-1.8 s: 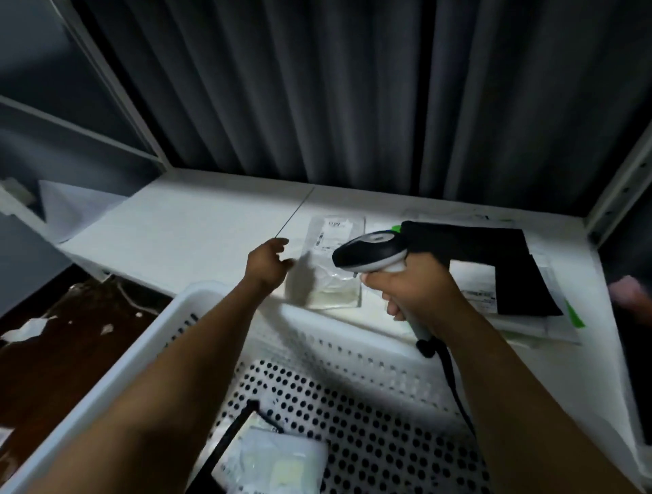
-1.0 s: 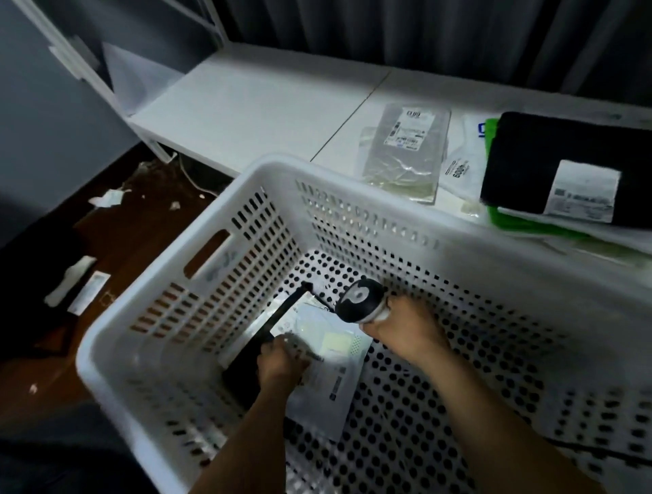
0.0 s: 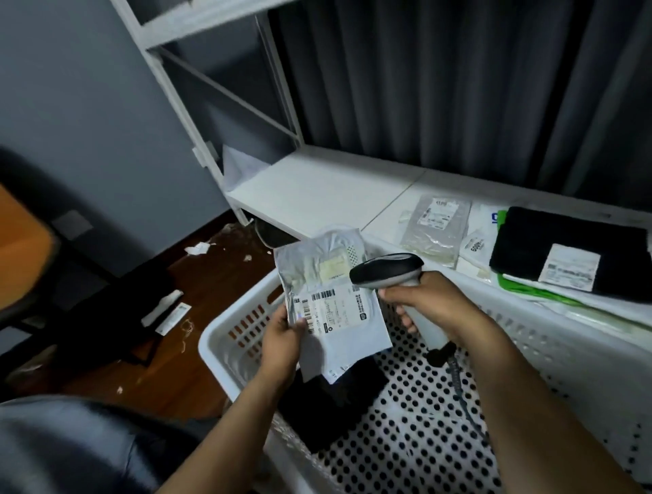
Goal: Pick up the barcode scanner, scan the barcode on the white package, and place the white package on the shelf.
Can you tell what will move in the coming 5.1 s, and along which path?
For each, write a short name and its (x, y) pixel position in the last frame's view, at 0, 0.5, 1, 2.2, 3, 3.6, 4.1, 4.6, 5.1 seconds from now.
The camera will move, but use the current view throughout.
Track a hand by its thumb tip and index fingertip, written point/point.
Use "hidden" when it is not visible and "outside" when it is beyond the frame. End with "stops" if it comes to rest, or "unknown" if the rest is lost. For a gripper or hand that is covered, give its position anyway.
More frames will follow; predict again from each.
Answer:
black and grey barcode scanner: (399, 280) (408, 234) (404, 236) (529, 227) (399, 320) (393, 338) (384, 312) (481, 315) (590, 321)
grey-white plastic mailer: (332, 303) (306, 251) (315, 254) (435, 226) (436, 234) stops
black plastic mailer with white label: (332, 402) (332, 402) (332, 402) (332, 402) (345, 377) (342, 382) (345, 327) (337, 406) (359, 307)
left hand: (301, 319)/(303, 302) (279, 276)/(286, 271) (290, 279)/(294, 266) (409, 210)/(400, 202) (333, 373)/(328, 355) (331, 373)/(315, 352) (327, 326)/(331, 322) (339, 351)/(337, 316) (345, 321)/(342, 284)
right hand: (382, 294)/(386, 301) (390, 248)/(394, 250) (386, 249)/(388, 252) (504, 230)/(514, 240) (393, 336)/(399, 330) (388, 352)/(398, 352) (375, 331)/(385, 320) (427, 321)/(436, 296) (516, 330)/(519, 327)

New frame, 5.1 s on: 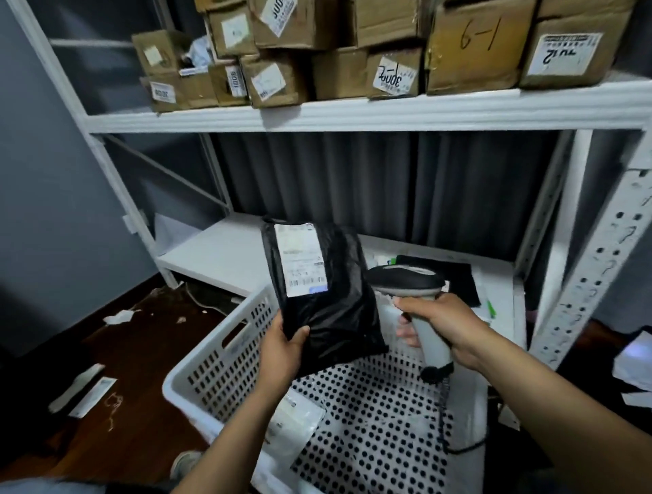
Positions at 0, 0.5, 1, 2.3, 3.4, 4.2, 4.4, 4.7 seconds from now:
black and grey barcode scanner: (416, 293) (413, 284) (409, 285) (398, 265) (327, 360) (329, 339) (341, 322) (358, 302)
black plastic mailer with white label: (323, 295) (303, 293) (306, 290) (356, 262) (350, 260) stops
white padded envelope: (290, 425) (290, 425) (290, 425) hidden (282, 412) (287, 376) (293, 340) (295, 307)
left hand: (306, 325)/(301, 303) (291, 321)/(284, 297) (291, 323)/(284, 298) (330, 271)/(323, 258) (287, 397)/(280, 384) (268, 358)/(272, 352) (262, 330)/(266, 329) (267, 292)/(272, 280)
right hand: (391, 302)/(393, 304) (389, 293)/(393, 300) (386, 295)/(390, 302) (387, 270)/(392, 274) (322, 369)/(330, 368) (320, 349)/(325, 346) (329, 333)/(332, 325) (344, 320)/(344, 304)

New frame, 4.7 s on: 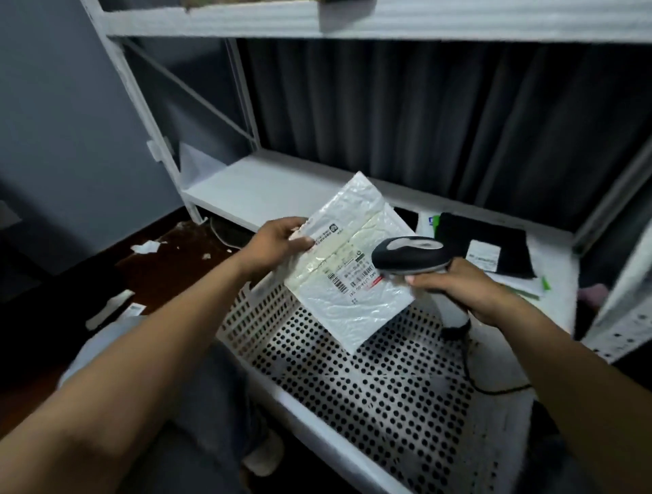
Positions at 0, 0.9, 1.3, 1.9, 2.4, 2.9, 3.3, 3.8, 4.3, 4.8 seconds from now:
black and grey barcode scanner: (421, 264) (463, 255) (465, 249) (469, 248) (499, 225) (485, 199) (473, 216) (474, 224) (494, 245) outside
white padded envelope: (351, 263) (378, 230) (362, 259) (364, 272) (387, 228) (389, 209) (388, 224) (379, 221) stops
left hand: (313, 241)/(318, 229) (329, 246)/(328, 229) (316, 249)/(321, 230) (321, 255)/(329, 230) (343, 233)/(348, 223) (362, 205)/(363, 196) (384, 223)/(378, 211) (386, 241)/(385, 220) (418, 236)/(415, 218) (427, 229)/(437, 198)
right hand: (403, 283)/(402, 264) (438, 275)/(447, 252) (450, 265)/(463, 262) (453, 265)/(478, 270) (474, 234)/(480, 239) (469, 207)/(478, 212) (459, 223)/(463, 226) (459, 230)/(466, 235) (478, 256)/(489, 256) (635, 346)/outside

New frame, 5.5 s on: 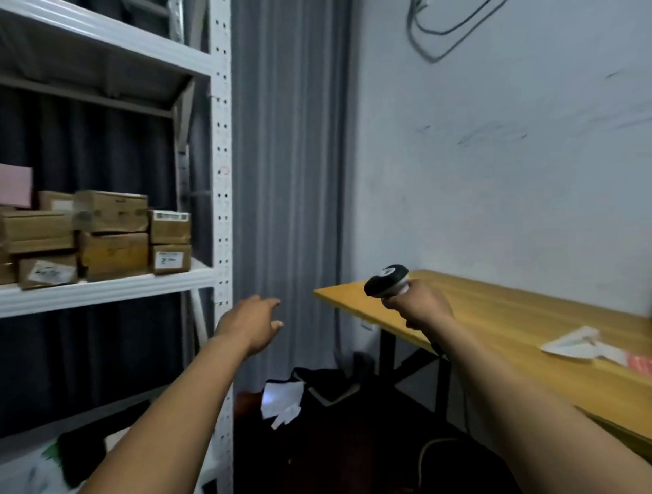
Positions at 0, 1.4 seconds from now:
black and grey barcode scanner: (392, 286) (424, 302)
left hand: (282, 318)/(279, 295) (343, 318)/(339, 297)
right hand: (386, 302)/(392, 304) (420, 325)/(421, 305)

